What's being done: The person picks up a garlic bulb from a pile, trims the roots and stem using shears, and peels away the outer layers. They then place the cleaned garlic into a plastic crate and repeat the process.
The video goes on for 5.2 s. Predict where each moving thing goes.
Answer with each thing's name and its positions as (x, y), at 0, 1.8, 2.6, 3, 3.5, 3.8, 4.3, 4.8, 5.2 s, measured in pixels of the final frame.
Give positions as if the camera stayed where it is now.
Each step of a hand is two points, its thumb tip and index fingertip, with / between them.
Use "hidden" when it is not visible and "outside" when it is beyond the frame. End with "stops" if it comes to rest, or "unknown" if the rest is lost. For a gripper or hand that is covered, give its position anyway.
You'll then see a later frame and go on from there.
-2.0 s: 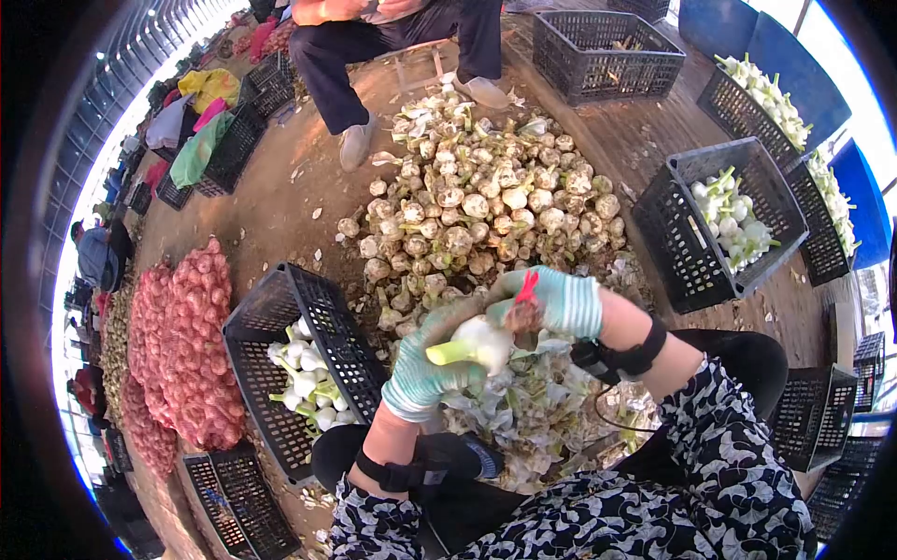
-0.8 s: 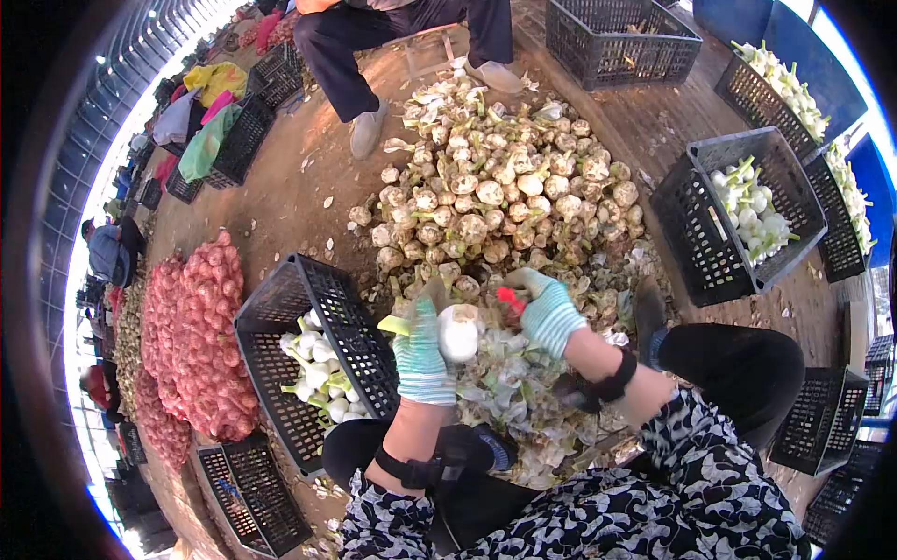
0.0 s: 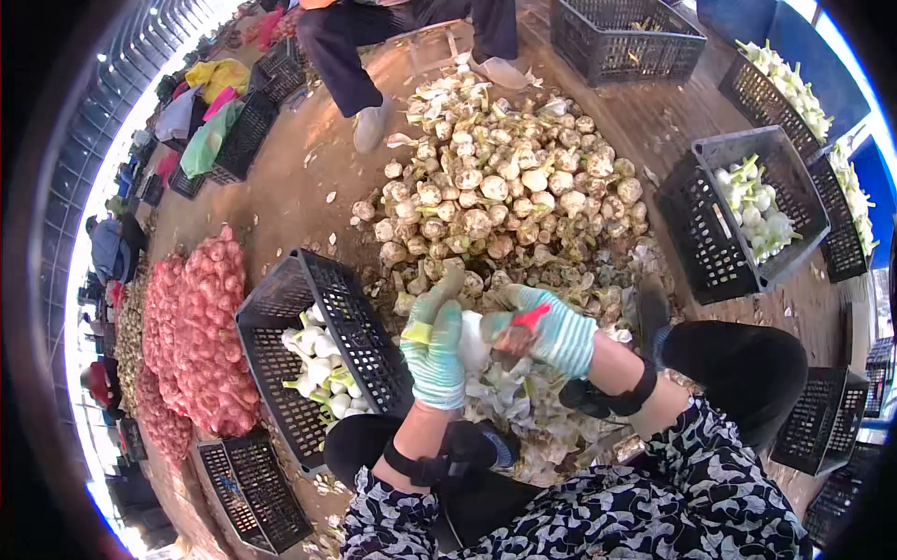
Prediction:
small cutting tool with red-wrapped handle: (520, 330) (504, 333) (507, 322) (469, 256) (521, 265) (530, 286) (510, 307) (509, 315) (571, 301)
garlic bulb: (469, 342) (458, 334) (374, 334) hidden hidden hidden hidden hidden hidden
garlic bulb: hidden hidden hidden hidden (458, 298) (455, 292) (447, 294) (456, 304) (474, 321)
left hand: (453, 307)/(452, 282) (428, 304)/(433, 286) (358, 307)/(343, 294) (402, 299)/(377, 278) (417, 281)/(448, 276) (451, 307)/(430, 271) (460, 320)/(424, 266) (415, 289)/(459, 283) (467, 331)/(469, 286)
right hand: (508, 291)/(487, 304) (514, 285)/(507, 287) (514, 319)/(509, 300) (484, 244)/(488, 221) (497, 242)/(476, 240) (524, 247)/(500, 258) (491, 280)/(482, 269) (494, 288)/(485, 287) (528, 322)/(512, 305)

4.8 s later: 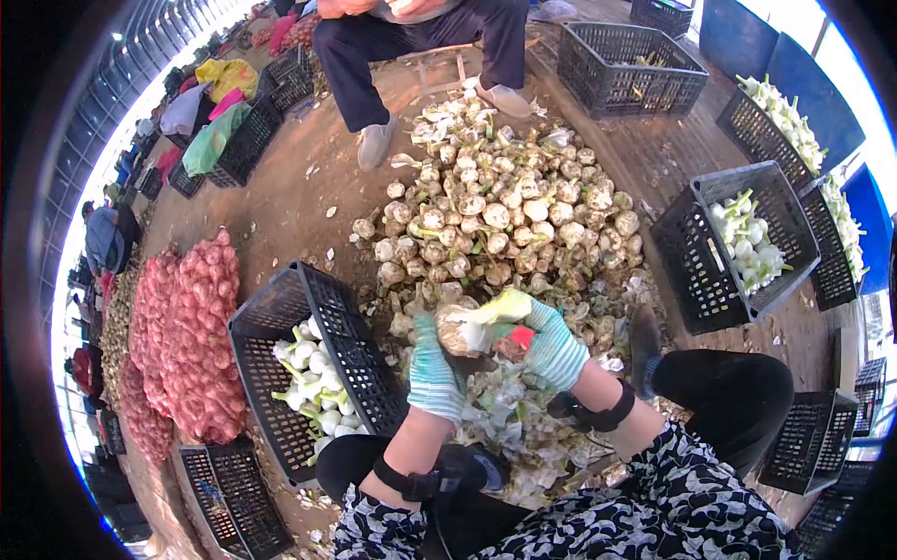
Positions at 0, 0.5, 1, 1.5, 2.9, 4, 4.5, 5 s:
small cutting tool with red-wrapped handle: (516, 342) (577, 331) (543, 350) (550, 312) (508, 357) (488, 428) (496, 326) (523, 342)
garlic bulb: (464, 329) (484, 347) (484, 352) (496, 346) (471, 344) (329, 348) hidden hidden
garlic bulb: hidden hidden hidden hidden hidden hidden (480, 320) (431, 337)
left hand: (424, 313)/(466, 309) (480, 357)/(479, 313) (497, 373)/(486, 317) (489, 364)/(487, 311) (448, 314)/(451, 298) (315, 326)/(303, 315) (404, 321)/(390, 302) (452, 327)/(470, 312)
right hand: (503, 315)/(493, 314) (535, 349)/(520, 332) (560, 326)/(543, 307) (525, 294)/(520, 316) (509, 326)/(495, 327) (492, 413)/(487, 408) (512, 314)/(509, 305) (512, 329)/(485, 310)

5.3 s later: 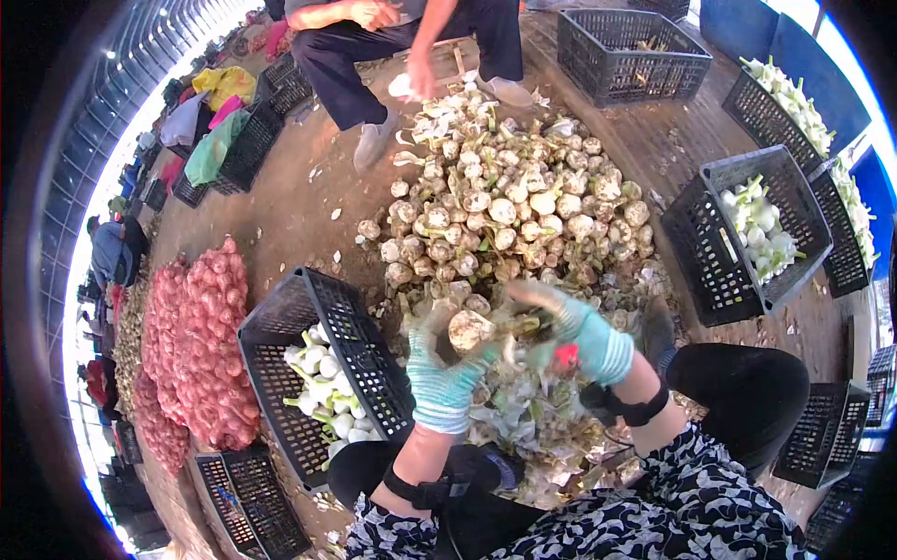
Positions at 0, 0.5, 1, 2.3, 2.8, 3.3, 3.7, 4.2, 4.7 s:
small cutting tool with red-wrapped handle: (563, 357) (536, 327) (535, 345) (548, 322) (528, 349) (543, 330) (586, 299) (557, 329) (548, 313)
garlic bulb: (469, 330) (483, 336) (481, 337) (487, 344) (489, 347) (506, 334) (533, 325) (511, 334) (504, 350)
left hand: (497, 349)/(452, 306) (507, 356)/(465, 322) (505, 356)/(465, 317) (498, 367)/(476, 310) (497, 370)/(485, 314) (518, 359)/(502, 306) (539, 351)/(516, 296) (490, 310)/(510, 290) (485, 315)/(498, 293)
right hand: (529, 345)/(522, 286) (528, 295)/(505, 294) (509, 331)/(506, 309) (536, 339)/(516, 323) (524, 330)/(514, 322) (543, 279)/(525, 283) (573, 283)/(553, 283) (547, 313)/(530, 318) (543, 318)/(540, 309)

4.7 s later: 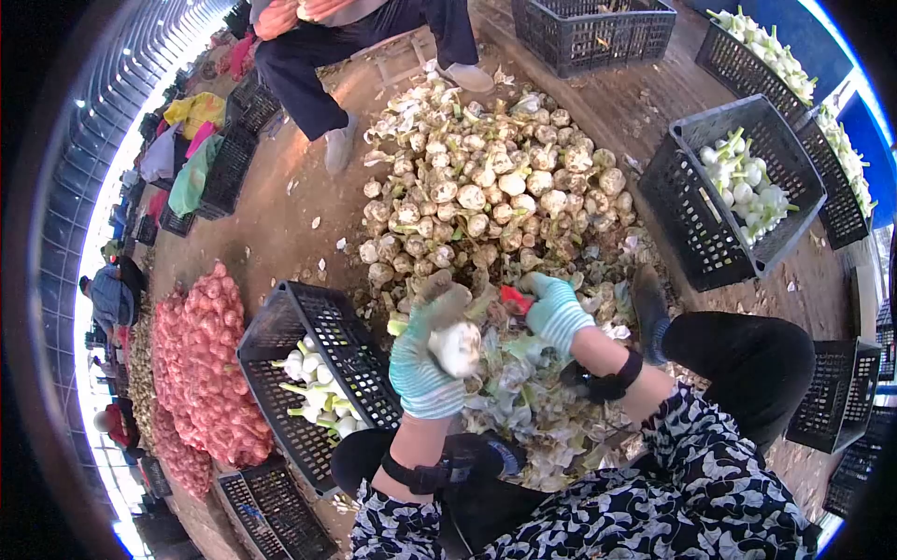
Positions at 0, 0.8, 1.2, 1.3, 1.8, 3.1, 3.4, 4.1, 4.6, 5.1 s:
small cutting tool with red-wrapped handle: (514, 300) (491, 356) (517, 307) (502, 327) (502, 365) (505, 307) (483, 343) (497, 412) (498, 293) (489, 412)
garlic bulb: (455, 347) (455, 343) (444, 349) (448, 352) (445, 359) (438, 355) (438, 359) (433, 342) (457, 348) (437, 342)
left hand: (430, 315)/(444, 290) (418, 316)/(428, 306) (399, 311)/(421, 309) (404, 310)/(425, 306) (409, 309)/(432, 306) (404, 318)/(424, 319) (405, 323)/(422, 321) (399, 305)/(411, 306) (429, 309)/(442, 311) (406, 310)/(425, 312)
right hand: (510, 305)/(506, 296) (492, 336)/(480, 323) (505, 292)/(491, 293) (492, 285)/(471, 297) (477, 355)/(454, 329) (476, 316)/(465, 314) (460, 322)/(446, 328) (499, 393)/(469, 374) (491, 272)/(478, 274) (466, 389)/(456, 381)

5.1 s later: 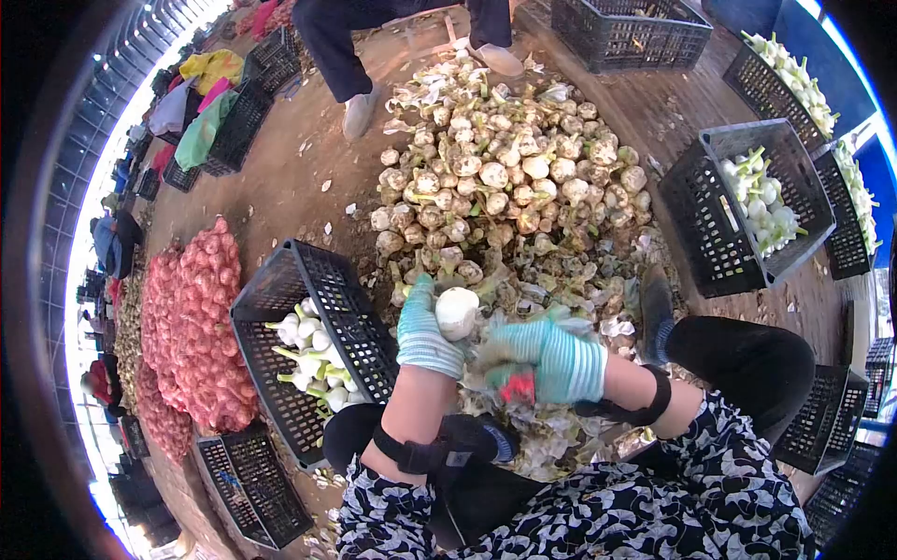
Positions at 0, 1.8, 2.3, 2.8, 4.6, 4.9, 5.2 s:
small cutting tool with red-wrapped handle: (516, 388) (593, 211) (514, 282) (559, 280) (538, 301) (541, 312) (537, 306)
garlic bulb: hidden hidden (489, 254) (470, 277) (471, 298) (481, 308) (490, 300)
left hand: (428, 275)/(448, 280) (423, 270)/(439, 267) (460, 274)/(457, 265) (485, 292)/(465, 263) (486, 318)/(462, 261) (503, 326)/(478, 267) (498, 323)/(481, 265)
right hand: (493, 361)/(484, 352) (594, 232)/(593, 212) (500, 272)/(493, 234) (550, 249)/(535, 229) (533, 265)/(510, 276) (552, 284)/(547, 268) (526, 280)/(514, 272)

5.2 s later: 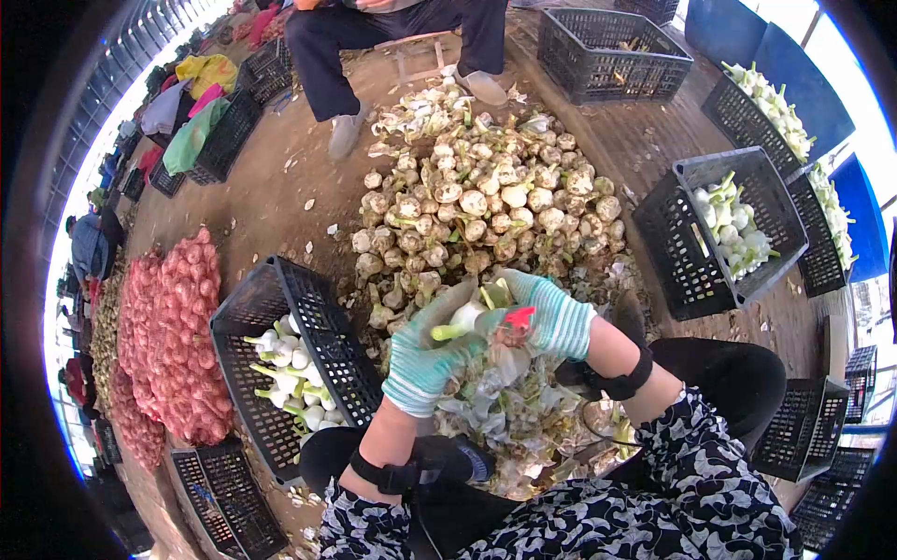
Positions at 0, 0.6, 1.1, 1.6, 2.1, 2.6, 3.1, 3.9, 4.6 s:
small cutting tool with red-wrapped handle: (514, 328) (509, 335) (507, 320) (641, 229) (531, 241) (521, 303) (505, 314) (495, 332) (566, 314)
garlic bulb: (469, 321) (469, 315) (431, 327) (697, 174) hidden hidden hidden hidden hidden
garlic bulb: hidden hidden hidden hidden (523, 216) (453, 293) (453, 305) (460, 321) (479, 337)
left hand: (478, 342)/(463, 288) (479, 337)/(454, 288) (412, 304)/(416, 263) (450, 280)/(444, 264) (463, 291)/(455, 280) (471, 304)/(444, 272) (492, 330)/(439, 282) (429, 299)/(460, 304) (467, 350)/(476, 295)
right hand: (504, 302)/(492, 296) (491, 336)/(494, 309) (515, 323)/(504, 292) (609, 207)/(599, 193) (528, 244)/(531, 241) (532, 292)/(532, 256) (503, 271)/(476, 278) (492, 311)/(490, 299) (550, 303)/(509, 287)

